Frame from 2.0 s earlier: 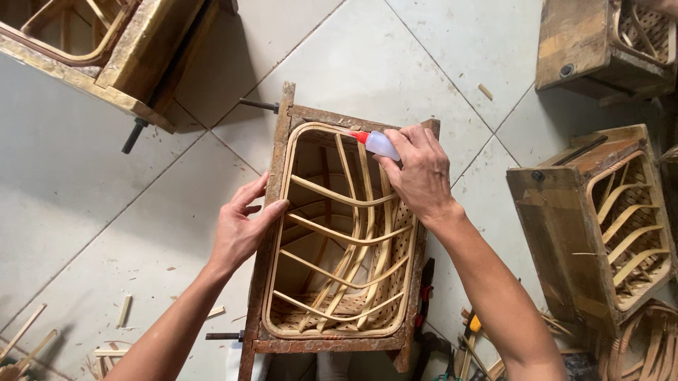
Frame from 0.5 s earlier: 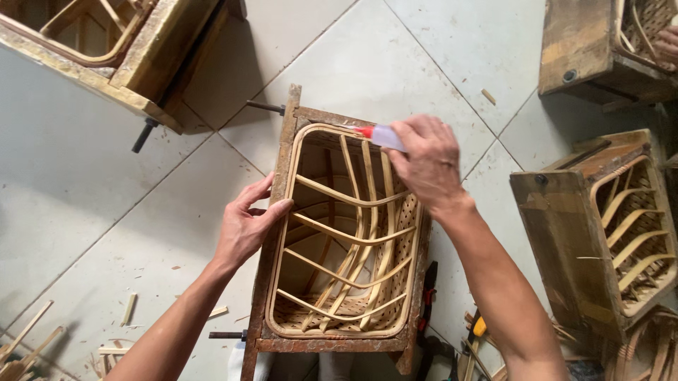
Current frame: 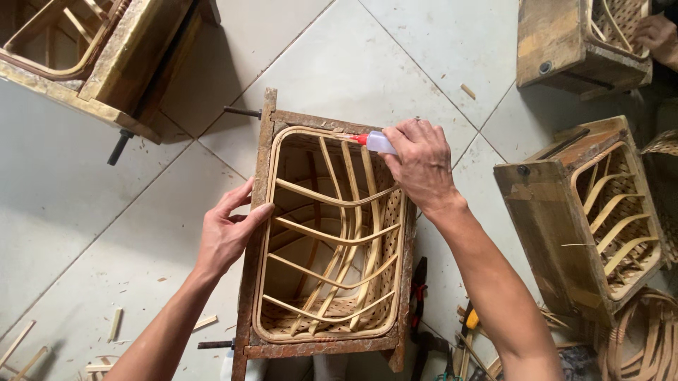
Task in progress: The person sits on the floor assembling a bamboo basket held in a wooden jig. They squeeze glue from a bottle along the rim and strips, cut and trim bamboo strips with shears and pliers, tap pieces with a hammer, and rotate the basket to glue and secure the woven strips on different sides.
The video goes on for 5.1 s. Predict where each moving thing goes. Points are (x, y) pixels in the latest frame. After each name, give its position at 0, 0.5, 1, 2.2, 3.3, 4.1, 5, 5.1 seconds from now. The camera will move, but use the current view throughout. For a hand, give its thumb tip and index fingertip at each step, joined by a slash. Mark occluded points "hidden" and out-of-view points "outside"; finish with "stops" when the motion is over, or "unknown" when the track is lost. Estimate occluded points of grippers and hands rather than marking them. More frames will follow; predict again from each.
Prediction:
glue bottle with red cap: (377, 142) (401, 150) (429, 158) (413, 224) (411, 286) (403, 343) (396, 363) (395, 363)
left hand: (268, 208)/(256, 175) (266, 210)/(252, 178) (263, 211)/(253, 178) (247, 273)/(239, 236) stops
right hand: (383, 153)/(386, 134) (404, 161)/(409, 143) (428, 171)/(437, 149) (418, 226)/(410, 234) (414, 288)/(404, 296) (405, 347)/(398, 355) (398, 364)/(392, 375) (398, 365)/(391, 376)

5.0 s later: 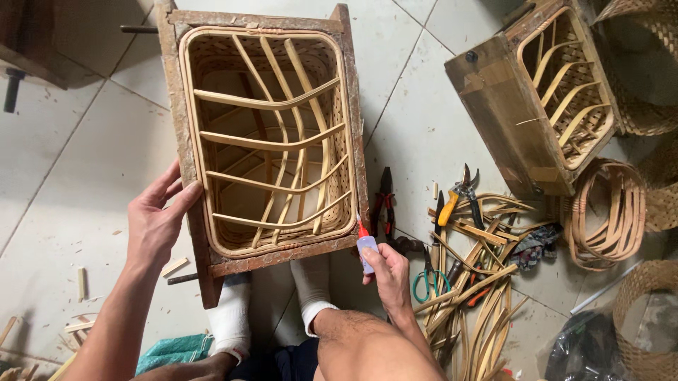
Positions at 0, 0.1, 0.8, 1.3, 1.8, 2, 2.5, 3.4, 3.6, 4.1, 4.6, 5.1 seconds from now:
glue bottle with red cap: (367, 250) (366, 251) (379, 243) (382, 237) (380, 240) (367, 240) (354, 241) (329, 237) (312, 240) (295, 241) (289, 242) (240, 180)
brown wooden jig with bamboo basket: (268, 140) (268, 140) (274, 136) (275, 134) (275, 134) (277, 133) (279, 134) (279, 129) stops
left hand: (196, 187)/(182, 156) (196, 187)/(183, 156) (211, 251)/(192, 216) (213, 260)/(197, 224) (213, 260)/(199, 226) (213, 259)/(199, 225) (223, 263)/(201, 224) (226, 257)/(204, 219) (225, 256)/(204, 219) (230, 257)/(205, 217) (230, 257)/(205, 215) (216, 235)/(209, 213)
right hand: (367, 249)/(365, 262) (368, 250)/(364, 263) (385, 255)/(387, 228) (392, 249)/(388, 223) (387, 250)/(386, 225) (374, 250)/(371, 226) (362, 252)/(360, 228) (338, 246)/(332, 223) (323, 249)/(314, 224) (305, 250)/(296, 229) (299, 253)/(293, 231) (254, 163)/(228, 157)

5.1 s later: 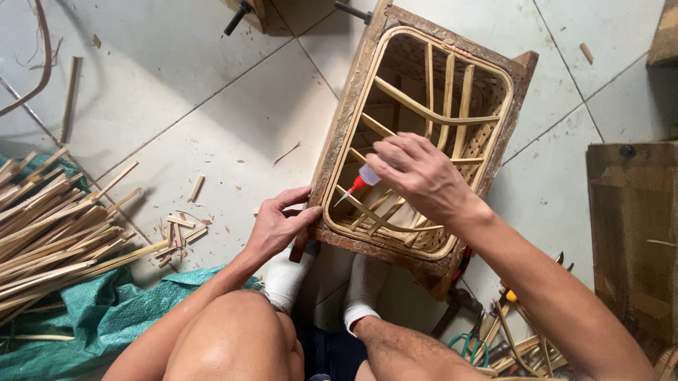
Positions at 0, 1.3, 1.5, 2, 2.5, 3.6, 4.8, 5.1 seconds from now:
glue bottle with red cap: (368, 176) (359, 133) (381, 95) (384, 72) (393, 48) (462, 31) (470, 60) (500, 66)
brown wooden jig with bamboo basket: (416, 143) (414, 145) (413, 145) (411, 148) (411, 152) (403, 156) (405, 158) (399, 158)
left hand: (315, 210)/(315, 188) (314, 211)/(315, 188) (312, 211)/(314, 188) (310, 211)/(311, 189) (309, 211)/(310, 188) (306, 214)/(308, 189) stops
right hand: (386, 166)/(370, 152) (372, 117)/(363, 110) (392, 80)/(380, 74) (397, 47)/(390, 45) (407, 28)/(399, 22) (464, 45)/(474, 21) (477, 77)/(486, 52) (505, 80)/(514, 57)

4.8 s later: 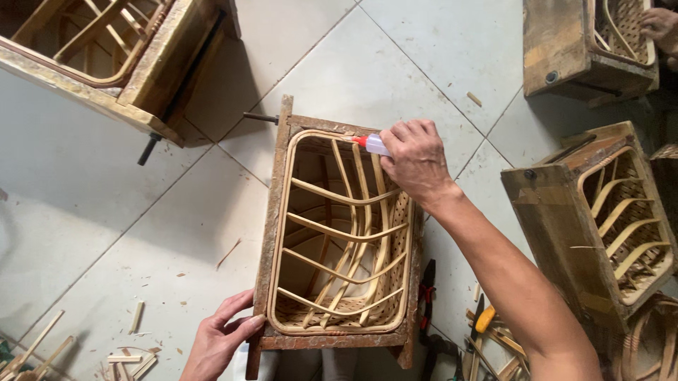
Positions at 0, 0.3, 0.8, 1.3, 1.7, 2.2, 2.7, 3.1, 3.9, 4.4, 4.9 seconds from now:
glue bottle with red cap: (375, 144) (399, 146) (423, 152) (435, 158) (422, 232) (421, 213) (420, 248) (419, 301) (422, 356) (434, 358) (411, 344)
brown wooden jig with bamboo basket: (345, 233) (340, 233) (338, 235) (333, 238) (322, 239) (324, 239) (329, 237) (335, 234) (340, 233) stops
left hand: (259, 318)/(259, 291) (257, 319)/(257, 292) (254, 321)/(253, 293) (247, 323)/(247, 295) (239, 326)/(237, 301) (243, 327)/(241, 299) (248, 325)/(245, 299) (251, 325)/(249, 299) (275, 370)/(251, 312) (277, 372)/(245, 319) (270, 361)/(250, 318)
right hand: (385, 155)/(385, 137) (408, 155)/(408, 138) (430, 162)/(432, 145) (445, 166)/(447, 152) (421, 233)/(415, 235) (426, 213)/(420, 221) (426, 248)/(418, 255) (423, 302)/(415, 305) (417, 365)/(415, 352) (431, 370)/(429, 357) (416, 348)/(409, 352)

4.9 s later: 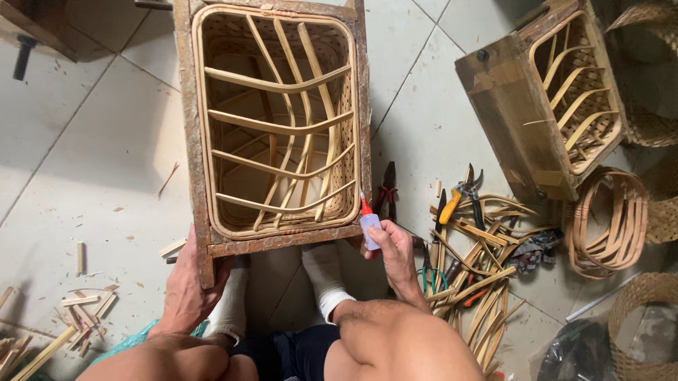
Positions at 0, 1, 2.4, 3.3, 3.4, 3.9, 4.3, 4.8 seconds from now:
glue bottle with red cap: (370, 228) (374, 226) (332, 221) (294, 224) (301, 222) (438, 157) (430, 159) (430, 159)
yellowish wooden jig with bamboo basket: (27, 21) (27, 21) (27, 21) (27, 21) (27, 21) (27, 21) (27, 21) outside
left hand: (228, 264)/(193, 223) (230, 259)/(196, 222) (233, 257)/(204, 220) (234, 274)/(210, 237) (232, 273)/(208, 236) (215, 249)/(186, 213) (176, 228)/(138, 182) outside
right hand: (374, 229)/(369, 236) (386, 236)/(379, 212) (345, 230)/(335, 207) (313, 232)/(299, 212) (319, 231)/(308, 206) (424, 154)/(436, 145) (414, 163)/(429, 151) (377, 177)/(384, 160)

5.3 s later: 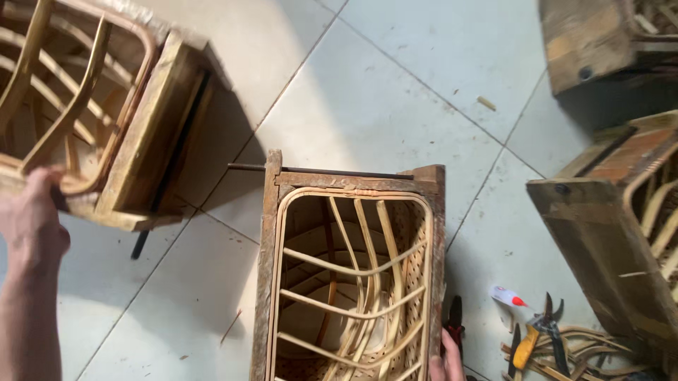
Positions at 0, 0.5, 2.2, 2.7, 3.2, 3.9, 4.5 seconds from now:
brown wooden jig with bamboo basket: (352, 296) (356, 296) hidden hidden (177, 170) stops
yellowish wooden jig with bamboo basket: (79, 101) (263, 31) (292, 55) (292, 55) (292, 55) (292, 55) hidden
taped wooden jig with bamboo basket: (625, 238) (625, 238) (675, 238) (635, 229) (480, 258) (392, 298) (410, 304)
left hand: (49, 164)/(56, 168) (252, 41)/(240, 20) unknown
right hand: (437, 352)/(440, 331) (440, 342)/(440, 322) (624, 182)/(645, 198) (554, 223)/(561, 234) (400, 340)/(409, 337) outside outside

